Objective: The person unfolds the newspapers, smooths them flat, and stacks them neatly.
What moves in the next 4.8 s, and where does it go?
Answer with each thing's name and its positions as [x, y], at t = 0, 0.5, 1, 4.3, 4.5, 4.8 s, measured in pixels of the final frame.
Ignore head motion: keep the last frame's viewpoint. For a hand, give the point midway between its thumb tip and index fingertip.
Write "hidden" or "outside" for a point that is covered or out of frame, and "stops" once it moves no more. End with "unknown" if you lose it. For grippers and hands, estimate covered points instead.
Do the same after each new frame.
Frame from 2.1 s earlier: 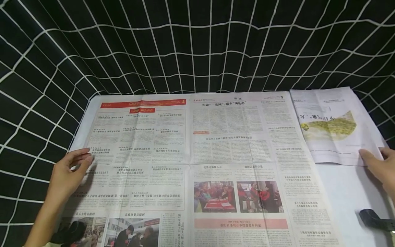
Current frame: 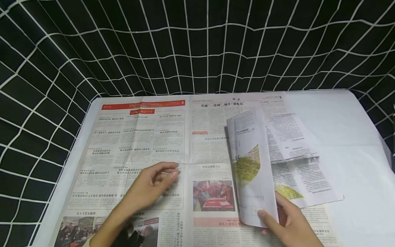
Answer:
white newspaper with yellow-green pictures: [272, 165] [267, 170] [254, 178] [260, 192] [254, 184] [257, 170]
left hand: [189, 166] [221, 179] [210, 183] [190, 176] [187, 164] [191, 150]
right hand: [261, 191] [224, 203] [242, 189] unknown

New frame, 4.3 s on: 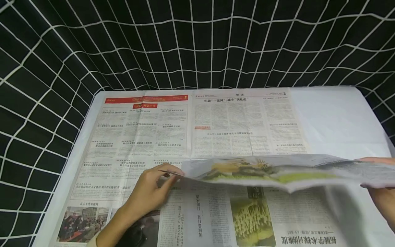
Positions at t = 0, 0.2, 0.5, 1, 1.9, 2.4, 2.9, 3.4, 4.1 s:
white newspaper with yellow-green pictures: [262, 189] [256, 180] [259, 166] [255, 163] [249, 163] [249, 163] [250, 163] [251, 164] [208, 167]
left hand: [192, 171] [189, 159] [193, 146] [195, 151] [194, 147] [195, 149] [200, 148] [235, 161] [248, 162]

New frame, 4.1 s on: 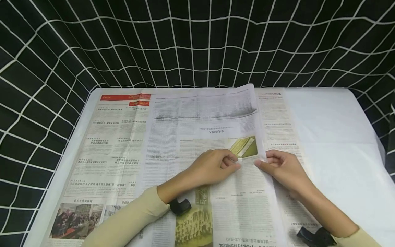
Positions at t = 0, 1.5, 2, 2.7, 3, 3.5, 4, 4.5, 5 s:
white newspaper with yellow-green pictures: [204, 165] [182, 164] [206, 165] [210, 167] [206, 168] [201, 166] [199, 164] [197, 162] hidden
left hand: [243, 160] [230, 156] [185, 144] [140, 150] [124, 146] [106, 145] [98, 147] [96, 147] unknown
right hand: [259, 157] [239, 166] [261, 161] [292, 162] [305, 160] [320, 157] stops

